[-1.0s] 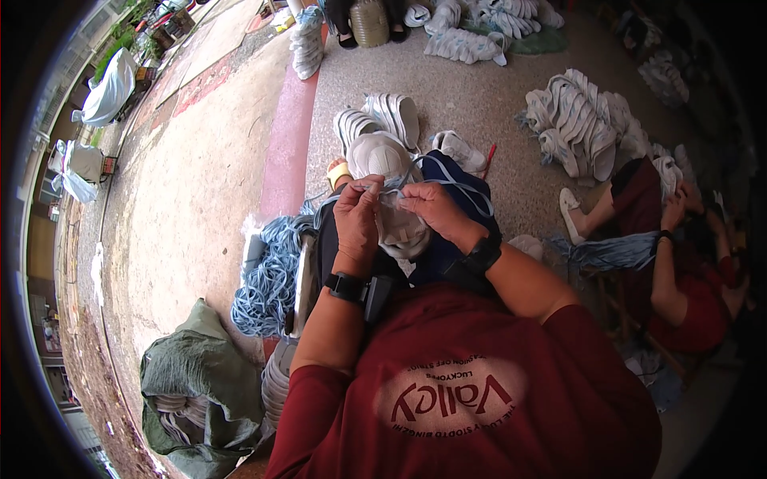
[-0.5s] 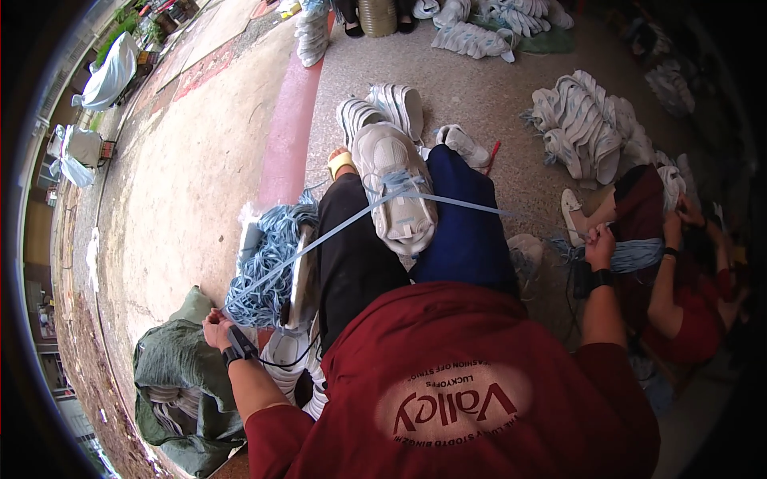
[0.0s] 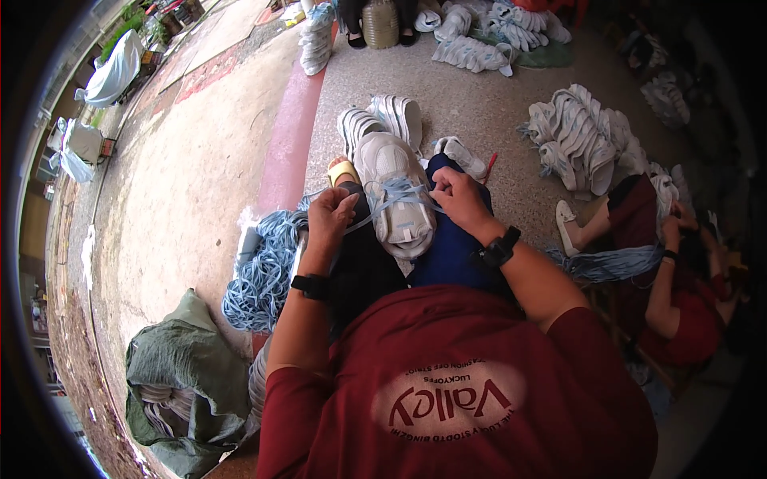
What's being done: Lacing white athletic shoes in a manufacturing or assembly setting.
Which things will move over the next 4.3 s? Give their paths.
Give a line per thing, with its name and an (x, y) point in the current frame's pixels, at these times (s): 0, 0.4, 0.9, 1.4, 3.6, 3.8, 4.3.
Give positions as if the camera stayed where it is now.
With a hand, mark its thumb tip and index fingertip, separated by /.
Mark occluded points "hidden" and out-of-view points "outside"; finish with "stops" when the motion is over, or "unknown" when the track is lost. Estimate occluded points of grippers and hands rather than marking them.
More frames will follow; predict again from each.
left hand: (351, 199)/(348, 198) (371, 188)/(371, 192) (368, 196)/(368, 202) (374, 204)/(366, 217) (253, 299)/(253, 298) (236, 334)/(236, 333) (267, 327)/(266, 332)
right hand: (433, 193)/(437, 182) (419, 183)/(418, 179) (412, 186)/(418, 193) (424, 192)/(429, 195) (568, 247)/(571, 254) (580, 283)/(580, 290) (565, 292)/(564, 295)

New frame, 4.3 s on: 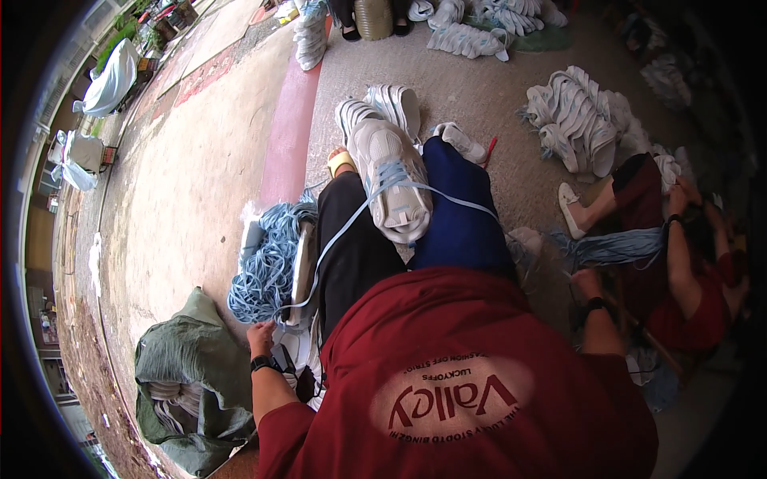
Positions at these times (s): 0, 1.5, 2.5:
left hand: (273, 319)/(272, 324) (362, 190)/(360, 193) (372, 183)/(371, 189)
right hand: (570, 275)/(570, 278) (411, 175)/(416, 176) (393, 206)/(396, 205)

